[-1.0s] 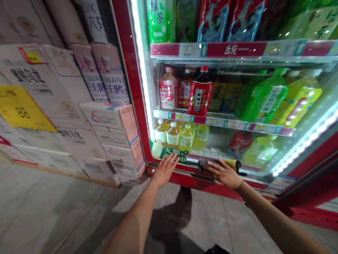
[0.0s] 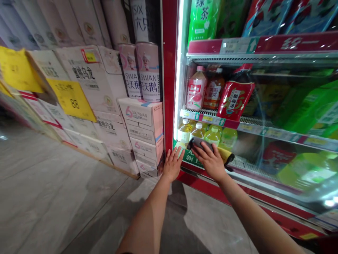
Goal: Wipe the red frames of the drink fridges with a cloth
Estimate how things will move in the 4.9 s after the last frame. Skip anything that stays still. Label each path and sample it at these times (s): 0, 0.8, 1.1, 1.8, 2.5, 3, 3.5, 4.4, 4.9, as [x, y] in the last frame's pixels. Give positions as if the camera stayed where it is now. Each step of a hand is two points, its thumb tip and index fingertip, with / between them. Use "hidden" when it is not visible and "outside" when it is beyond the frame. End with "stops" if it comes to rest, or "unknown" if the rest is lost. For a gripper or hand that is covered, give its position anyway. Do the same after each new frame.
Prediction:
gray and yellow cloth: [211, 150] [193, 143] [184, 101] [182, 126] [180, 156] [192, 153] [210, 169] [275, 149] [299, 147]
left hand: [178, 163]/[184, 150] [171, 160]/[173, 148] [173, 155]/[174, 143] [170, 162]/[170, 150] [164, 175]/[167, 162] [167, 167]/[169, 153] [181, 158]/[183, 146] [217, 155]/[229, 145] [240, 161]/[256, 151]
right hand: [202, 159]/[192, 150] [183, 152]/[174, 148] [172, 109]/[162, 102] [171, 136]/[161, 130] [172, 165]/[165, 161] [184, 161]/[176, 158] [200, 174]/[190, 170] [260, 160]/[251, 148] [287, 161]/[280, 147]

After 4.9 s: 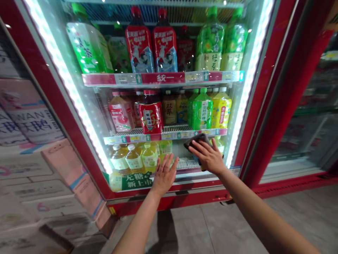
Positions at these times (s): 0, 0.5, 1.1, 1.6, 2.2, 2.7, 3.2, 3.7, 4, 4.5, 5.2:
gray and yellow cloth: [200, 145] [230, 168] [235, 173] [226, 178] [275, 138] [275, 131] [287, 125] [290, 103] [316, 36] [300, 88] [275, 176]
left hand: [175, 171]/[178, 159] [188, 174]/[197, 164] [203, 177]/[215, 169] [202, 178]/[212, 170] [224, 178]/[235, 169] [252, 161]/[261, 147] [269, 142]/[274, 128] [262, 147]/[263, 137] [262, 144]/[265, 133] [262, 154]/[268, 142] [264, 179]/[274, 165]
right hand: [199, 157]/[189, 150] [230, 176]/[220, 164] [227, 178]/[234, 166] [224, 186]/[216, 177] [273, 153]/[263, 145] [274, 147]/[264, 141] [282, 136]/[279, 126] [283, 118]/[285, 104] [304, 64]/[305, 39] [288, 107]/[290, 92] [275, 185]/[267, 186]

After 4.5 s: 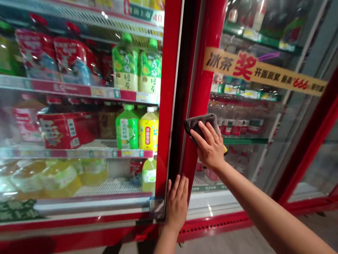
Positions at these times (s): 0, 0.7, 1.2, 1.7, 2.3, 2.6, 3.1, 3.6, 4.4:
gray and yellow cloth: [203, 128] [206, 219] [252, 196] [257, 195] [263, 193] [263, 193] [277, 187] [276, 188] [274, 185]
left hand: [182, 193]/[188, 179] [181, 226]/[193, 208] [209, 216]/[221, 203] [232, 215]/[245, 204] [221, 202]/[230, 194] [227, 201]/[240, 192] [236, 204]/[244, 192] [234, 199]/[244, 187] [235, 207]/[235, 189]
right hand: [199, 145]/[191, 130] [203, 232]/[192, 233] [251, 205]/[246, 192] unknown

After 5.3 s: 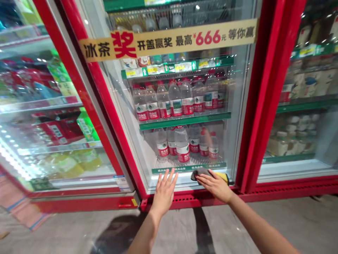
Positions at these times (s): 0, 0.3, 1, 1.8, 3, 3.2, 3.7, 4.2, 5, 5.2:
gray and yellow cloth: [209, 176] [205, 151] [177, 180] [144, 170] [174, 199] [163, 197] [181, 197] [162, 190] [176, 185] [182, 192]
left hand: [172, 189]/[178, 174] [164, 186]/[169, 172] [144, 204]/[148, 185] [142, 209]/[145, 192] [136, 221]/[140, 199] [136, 221]/[139, 200] [141, 216]/[144, 195] [137, 214]/[137, 195] [147, 209]/[151, 189] [149, 207]/[154, 187]
right hand: [207, 183]/[195, 181] [203, 159]/[191, 151] [173, 188]/[162, 186] [140, 182]/[127, 181] [169, 210]/[161, 209] [157, 209]/[149, 208] [176, 208]/[167, 205] [156, 201]/[148, 196] [174, 195]/[163, 189] [177, 200]/[166, 196]

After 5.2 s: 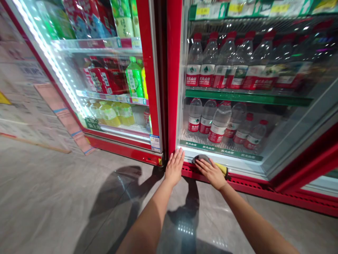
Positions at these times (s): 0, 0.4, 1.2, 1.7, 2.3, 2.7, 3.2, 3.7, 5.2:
gray and yellow cloth: [210, 164] [221, 167] [239, 158] [252, 157] [258, 166] [256, 162] [266, 160] [268, 164] [299, 165]
left hand: [177, 166]/[184, 152] [188, 165]/[197, 151] [203, 166]/[215, 156] [209, 166]/[224, 158] [209, 167]/[224, 158] [210, 165]/[225, 157] [212, 165]/[226, 156] [212, 162]/[225, 153] [216, 158]/[228, 147]
right hand: [202, 169]/[194, 163] [216, 172]/[206, 164] [234, 167]/[224, 159] [246, 167]/[237, 157] [253, 171]/[261, 159] [257, 163]/[277, 162] [257, 163]/[275, 154] [258, 166]/[275, 155] [286, 169]/[291, 154]

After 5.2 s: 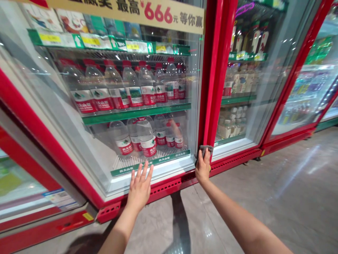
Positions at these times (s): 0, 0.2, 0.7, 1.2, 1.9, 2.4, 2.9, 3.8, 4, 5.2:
gray and yellow cloth: [204, 154] [207, 140] [207, 137] [188, 150] [192, 155] [192, 157] [187, 158] [167, 162] [176, 158] [154, 162]
left hand: [149, 182]/[153, 166] [151, 182]/[155, 166] [151, 173]/[153, 157] [152, 172]/[154, 156] [146, 178]/[149, 161] [141, 182]/[144, 165] unknown
right hand: [200, 160]/[198, 148] [201, 150]/[200, 136] [202, 147]/[200, 133] [186, 160]/[185, 147] [192, 160]/[195, 149] [192, 164]/[187, 153] [186, 166]/[175, 159] [164, 172]/[151, 168] [174, 167]/[161, 161] [151, 171]/[136, 167]

